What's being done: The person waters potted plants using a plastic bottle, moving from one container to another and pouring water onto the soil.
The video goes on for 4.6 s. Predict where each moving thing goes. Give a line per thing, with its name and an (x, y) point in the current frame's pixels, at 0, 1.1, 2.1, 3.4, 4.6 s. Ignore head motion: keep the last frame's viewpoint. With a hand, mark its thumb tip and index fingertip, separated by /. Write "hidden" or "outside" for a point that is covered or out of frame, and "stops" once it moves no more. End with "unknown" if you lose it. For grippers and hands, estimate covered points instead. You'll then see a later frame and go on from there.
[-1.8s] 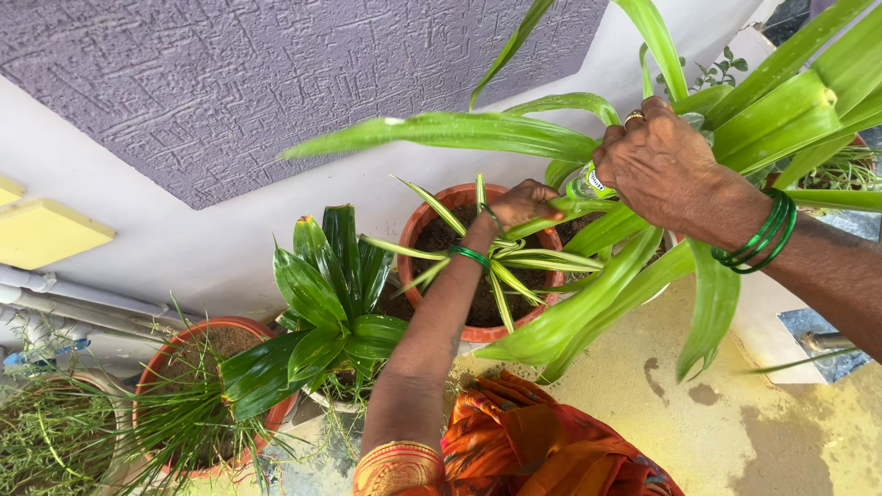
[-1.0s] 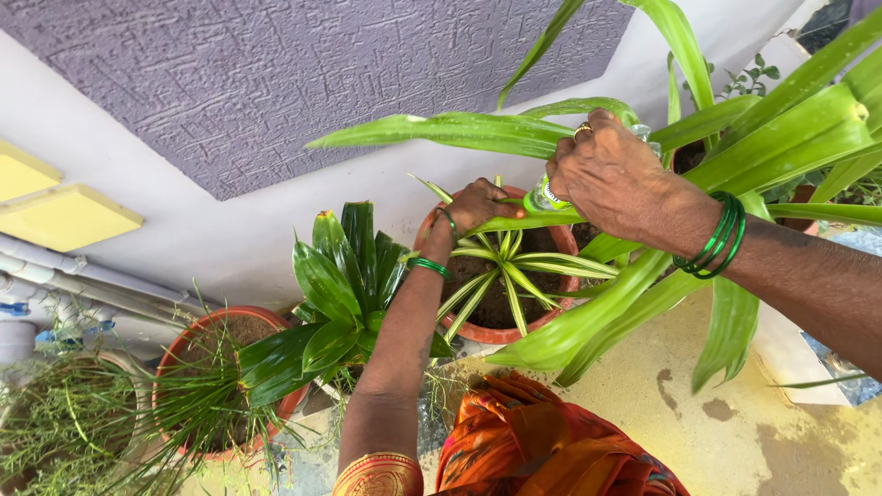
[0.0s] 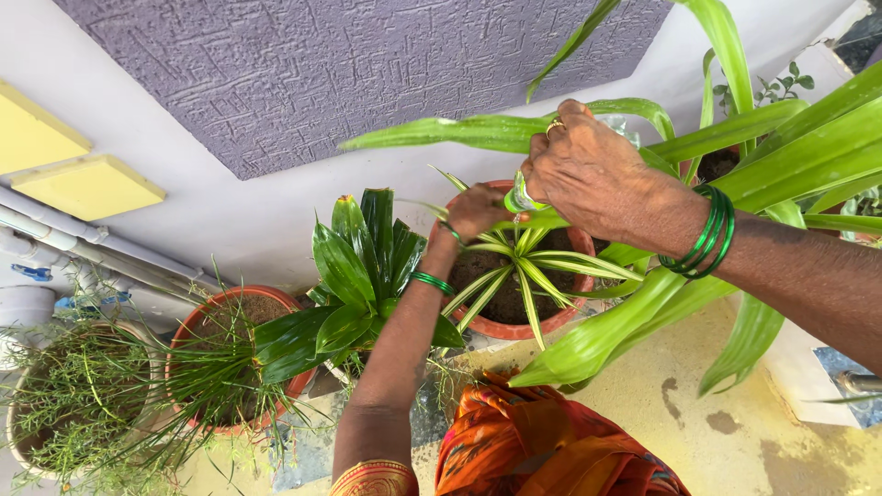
clear plastic bottle with green label and cap: (532, 189) (696, 174) (705, 196) (721, 177) (624, 174)
left hand: (520, 220)/(499, 216) (626, 208)/(630, 189) (613, 222)/(598, 220) (645, 202)/(624, 192) (592, 203)/(575, 195)
right hand: (563, 181)/(566, 165) (730, 169)/(740, 166) (736, 183)/(747, 174) (757, 163)/(781, 159) (654, 159)/(672, 155)

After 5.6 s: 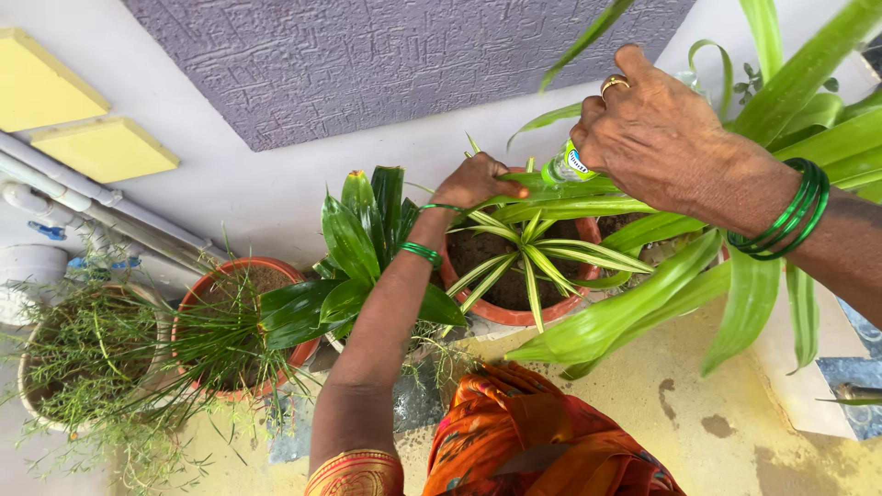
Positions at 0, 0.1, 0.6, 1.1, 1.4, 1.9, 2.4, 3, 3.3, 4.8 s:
clear plastic bottle with green label and cap: (582, 158) (574, 159) (520, 169) (483, 167) (451, 166) (439, 174) (592, 166) (761, 213) (768, 225) (651, 214)
left hand: (525, 195)/(507, 197) (514, 201)/(512, 199) (498, 198)/(497, 201) (451, 188)/(444, 201) (441, 188)/(444, 198) (394, 186)/(390, 187) (310, 195)/(322, 199) (686, 251)/(661, 257) (649, 229)/(645, 232) (606, 235)/(573, 216)
right hand: (606, 146)/(618, 137) (597, 145)/(611, 139) (546, 155)/(553, 146) (504, 153)/(511, 144) (480, 151)/(491, 140) (464, 150)/(479, 137) (633, 149)/(634, 135) (816, 212)/(852, 211) (807, 221)/(832, 214) (684, 205)/(699, 202)

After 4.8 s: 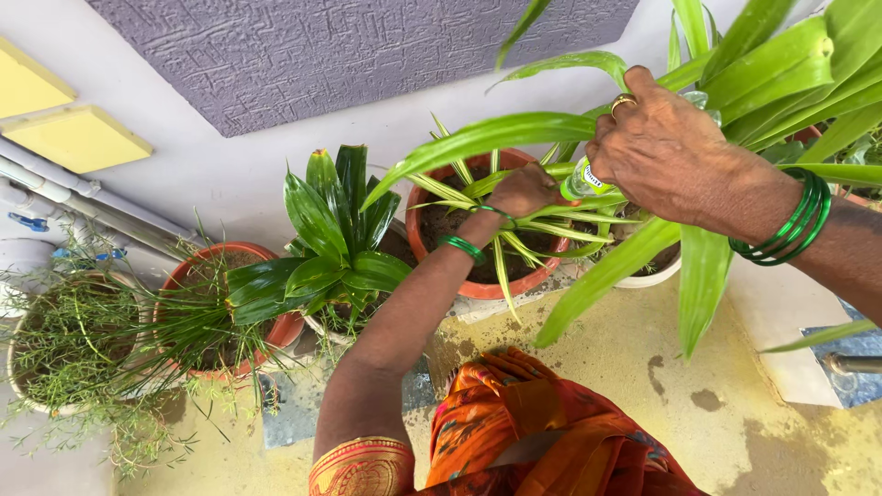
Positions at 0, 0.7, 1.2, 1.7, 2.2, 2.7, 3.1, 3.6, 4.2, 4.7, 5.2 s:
clear plastic bottle with green label and cap: (595, 172) (560, 169) (562, 162) (527, 165) (486, 168) (435, 175) (397, 173) (417, 175) (649, 117) (721, 72) (730, 94)
left hand: (575, 207)/(546, 191) (519, 224)/(541, 206) (532, 194)/(517, 203) (503, 207)/(512, 195) (484, 221)/(463, 189) (448, 209)/(428, 211) (442, 211)/(431, 190) (386, 206)/(374, 210) (395, 156)/(383, 160) (583, 71)/(588, 74) (649, 105)/(653, 104)
right hand: (624, 161)/(639, 158) (591, 153)/(600, 141) (588, 147)/(593, 136) (551, 152)/(556, 138) (509, 154)/(518, 140) (458, 159)/(472, 150) (420, 158)/(429, 146) (437, 163)/(451, 148) (689, 117)/(672, 77) (775, 64)/(779, 39) (784, 82)/(791, 71)

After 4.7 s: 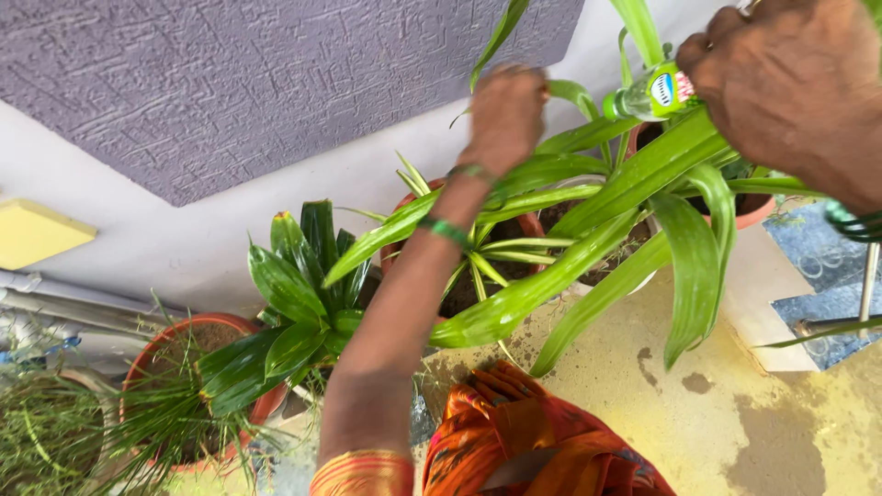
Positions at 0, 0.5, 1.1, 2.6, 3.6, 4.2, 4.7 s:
clear plastic bottle with green label and cap: (673, 88) (684, 107) (598, 117) (543, 136) (523, 142) (504, 144) (486, 132)
left hand: (539, 95)/(543, 97) (606, 111)/(609, 110) (557, 163)/(553, 154) (542, 168)/(510, 160) (504, 193)/(508, 182) (481, 169)/(485, 169) (464, 159)/(459, 173)
right hand: (722, 77)/(722, 52) (733, 92)/(738, 80) (629, 102)/(647, 100) (565, 116)/(578, 113) (543, 120)/(552, 109) (531, 124)/(536, 114) (516, 112)/(523, 103)

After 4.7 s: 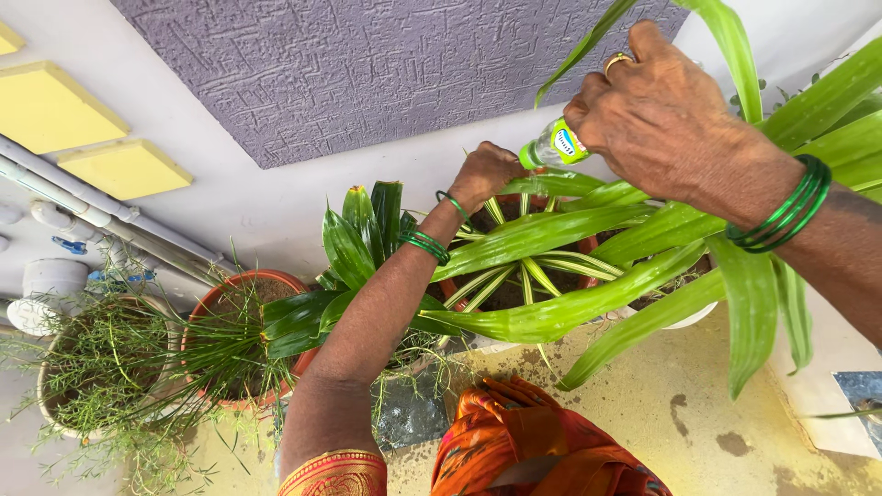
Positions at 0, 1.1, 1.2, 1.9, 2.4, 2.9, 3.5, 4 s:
clear plastic bottle with green label and cap: (568, 139) (499, 147) (498, 147) (711, 118) (851, 93) (856, 96) (752, 118) (655, 137)
left hand: (528, 167)/(520, 180) (450, 165)/(423, 183) (444, 161)/(428, 178) (367, 99)/(378, 85) (714, 105)/(710, 118) (752, 145)/(729, 148) (691, 164)/(659, 144) (593, 150)/(567, 151)
right hand: (603, 124)/(611, 117) (527, 132)/(531, 118) (530, 131)/(534, 116) (769, 110)/(757, 75) outside outside (828, 104)/(838, 100) (706, 116)/(717, 105)

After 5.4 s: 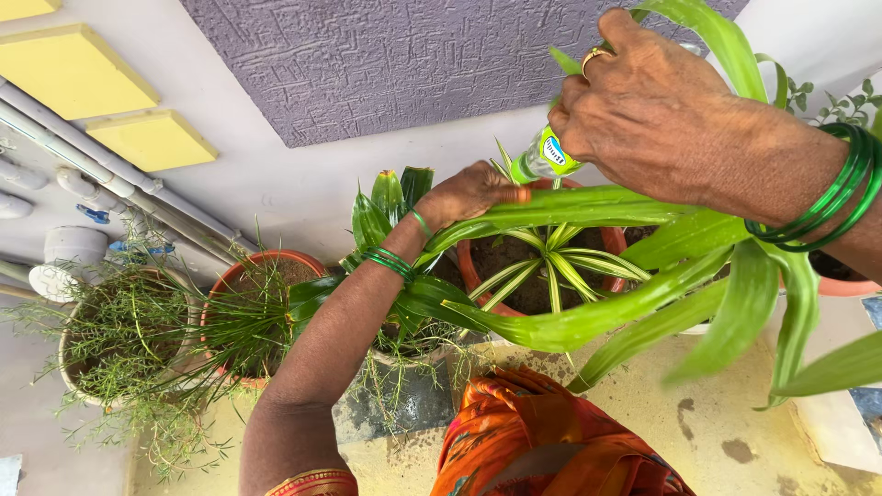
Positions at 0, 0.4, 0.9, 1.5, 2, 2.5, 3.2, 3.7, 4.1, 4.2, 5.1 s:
clear plastic bottle with green label and cap: (558, 149) (556, 170) (511, 178) (476, 190) (482, 190) (476, 196) (468, 194) (453, 203) (434, 216) (431, 215) (469, 182)
left hand: (526, 200)/(512, 213) (489, 241)/(513, 224) (476, 212)/(445, 220) (464, 245)/(481, 229) (495, 232)/(473, 234) (454, 243)/(461, 227) (446, 255)/(447, 245) (451, 235)/(452, 242) (426, 247)/(435, 228) (420, 255)/(427, 234) (395, 262)/(399, 243)
right hand: (592, 131)/(597, 114) (587, 153)/(593, 132) (545, 165)/(539, 149) (508, 176)/(512, 159) (519, 180)/(513, 162) (514, 182)/(504, 166) (517, 183)/(493, 164) (478, 194)/(474, 171) (457, 202)/(465, 179) (453, 203)/(462, 180) (517, 178)/(509, 141)

